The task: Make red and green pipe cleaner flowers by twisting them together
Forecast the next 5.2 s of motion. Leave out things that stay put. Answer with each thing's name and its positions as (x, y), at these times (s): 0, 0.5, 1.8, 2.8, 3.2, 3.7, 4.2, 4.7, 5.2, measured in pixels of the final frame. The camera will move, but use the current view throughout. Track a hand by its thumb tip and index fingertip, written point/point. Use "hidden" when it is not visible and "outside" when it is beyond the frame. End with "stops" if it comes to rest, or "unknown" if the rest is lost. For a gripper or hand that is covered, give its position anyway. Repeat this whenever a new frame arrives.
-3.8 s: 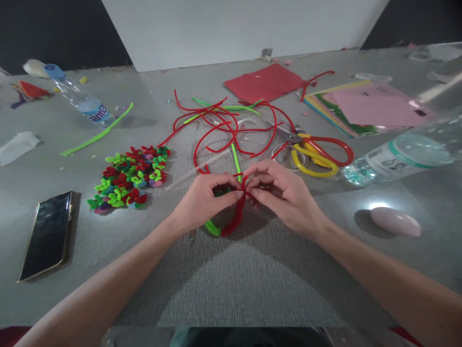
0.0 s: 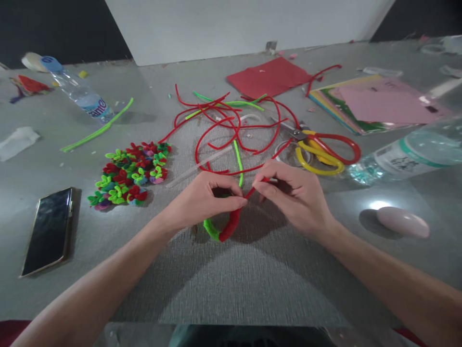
red and green pipe cleaner flower with red stem: (224, 222) (222, 214) (223, 201) (231, 204) (231, 205) (231, 207) (231, 205) (229, 201) (228, 193)
left hand: (246, 201)/(239, 211) (245, 196)/(237, 207) (241, 186)/(233, 197) (240, 188)/(241, 191) (241, 188)/(239, 194) (247, 191)/(238, 199) (250, 188)/(239, 193) (250, 189)/(235, 191) (245, 180)/(232, 184)
right hand: (253, 182)/(256, 193) (266, 165)/(266, 174) (296, 137)/(299, 149) (252, 179)/(251, 185) (252, 181)/(251, 186) (252, 179)/(252, 187) (250, 184)/(250, 190) (252, 178)/(255, 187) (256, 174)/(259, 183)

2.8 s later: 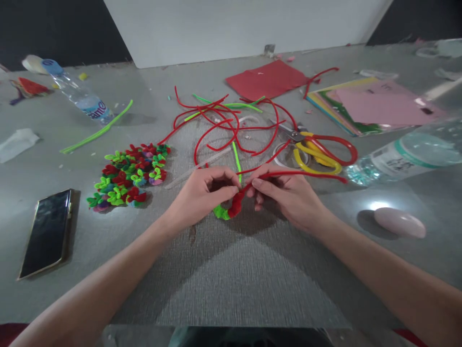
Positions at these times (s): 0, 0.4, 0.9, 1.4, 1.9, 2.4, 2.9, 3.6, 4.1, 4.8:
red and green pipe cleaner flower with red stem: (230, 205) (229, 206) (230, 208) (230, 207) (227, 202) (226, 195) (235, 194) (236, 195) (234, 195) (234, 203)
left hand: (238, 189)/(239, 192) (240, 189)/(238, 195) (246, 192)/(236, 200) (248, 189)/(237, 194) (248, 190)/(233, 193) (244, 181)/(230, 186) (242, 194)/(247, 190) (243, 191)/(248, 190) (234, 193)/(248, 194) (236, 192)/(235, 194)
right hand: (250, 181)/(249, 186) (250, 182)/(250, 187) (251, 180)/(250, 188) (248, 185)/(248, 191) (250, 179)/(253, 188) (254, 176)/(257, 184) (250, 192)/(252, 197) (252, 196)/(253, 199) (249, 195)/(250, 200) (251, 189)/(254, 200)

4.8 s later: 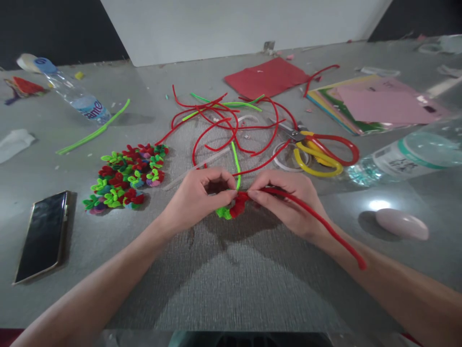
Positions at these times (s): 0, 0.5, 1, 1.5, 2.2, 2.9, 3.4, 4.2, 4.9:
red and green pipe cleaner flower with red stem: (232, 205) (235, 177) (247, 192) (247, 195) (245, 199) (248, 199) (249, 194) (250, 199) (245, 200)
left hand: (235, 194)/(234, 195) (240, 186)/(235, 172) (251, 204)/(248, 205) (251, 195)/(248, 194) (243, 196)/(241, 191) (249, 196)/(235, 184) (246, 195)/(238, 174) (245, 194)/(239, 178) (247, 191)/(238, 186)
right hand: (250, 191)/(253, 202) (255, 185)/(256, 191) (241, 194)/(245, 197) (246, 189)/(249, 201) (241, 192)/(241, 197) (243, 188)/(243, 197) (244, 186)/(248, 189) (248, 182)/(245, 196) (239, 192)/(243, 198)

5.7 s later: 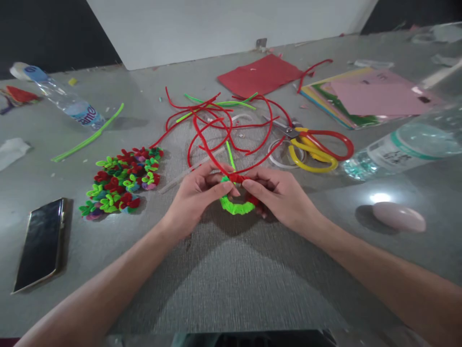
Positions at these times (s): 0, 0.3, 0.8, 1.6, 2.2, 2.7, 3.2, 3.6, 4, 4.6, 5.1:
red and green pipe cleaner flower with red stem: (239, 195) (235, 193) (231, 202) (216, 193) (208, 192) (202, 184) (206, 184) (226, 200) (220, 195) (221, 191) (228, 184)
left hand: (234, 183)/(233, 173) (231, 175)/(235, 174) (238, 189)/(241, 191) (196, 160)/(237, 178) (211, 173)/(227, 199) (209, 171)/(211, 188) (215, 172)/(218, 185) (234, 183)/(238, 202) (229, 181)/(229, 195) (232, 182)/(232, 192) (238, 188)/(236, 175)
right hand: (239, 181)/(238, 191) (236, 186)/(240, 189) (234, 194)/(241, 194) (260, 166)/(250, 183) (261, 164)/(268, 198) (288, 135)/(289, 172) (293, 135)/(281, 153) (268, 154)/(272, 194) (275, 144)/(281, 185) (282, 142)/(286, 184) (266, 155)/(271, 190)

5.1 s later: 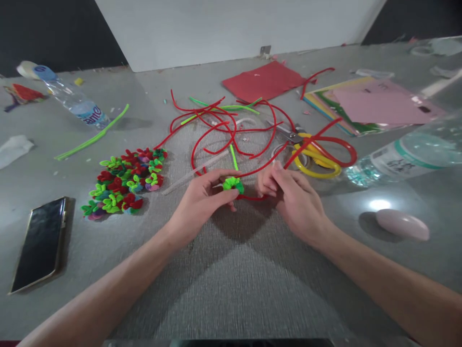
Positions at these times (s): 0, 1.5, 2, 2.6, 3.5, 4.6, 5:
red and green pipe cleaner flower with red stem: (233, 187) (247, 193) (246, 194) (249, 201) (245, 203) (239, 191) (240, 189)
left hand: (244, 192)/(242, 179) (247, 198)/(236, 177) (247, 194)/(235, 181) (247, 196)/(236, 179) (249, 194)/(239, 189) (242, 188)/(231, 179) (244, 191)/(234, 180)
right hand: (273, 159)/(276, 194) (247, 187)/(241, 193) (247, 187)/(238, 193) (248, 195)/(251, 202) (235, 209)/(247, 204) (242, 194)/(243, 199) (247, 185)/(246, 195)

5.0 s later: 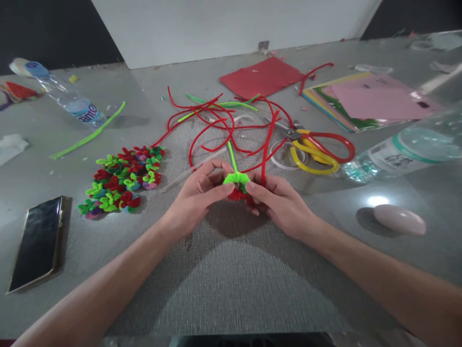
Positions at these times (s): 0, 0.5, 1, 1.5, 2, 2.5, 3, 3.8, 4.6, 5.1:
red and green pipe cleaner flower with red stem: (238, 186) (237, 184) (237, 182) (229, 180) (230, 199) (233, 196) (239, 197) stops
left hand: (241, 188)/(231, 177) (246, 198)/(238, 188) (243, 199)/(234, 193) (233, 183)/(228, 187) (243, 196)/(240, 198) (240, 191)/(230, 186) (242, 193)/(232, 184) (239, 195)/(237, 190) (242, 197)/(236, 191) (238, 188)/(228, 181)
right hand: (244, 182)/(244, 192) (248, 176)/(243, 182) (240, 185)/(238, 195) (261, 161)/(254, 170) (256, 169)/(256, 171) (234, 200)/(237, 187) (240, 198)/(244, 189) (242, 197)/(247, 193) (239, 197)/(243, 194) (242, 190)/(245, 188)

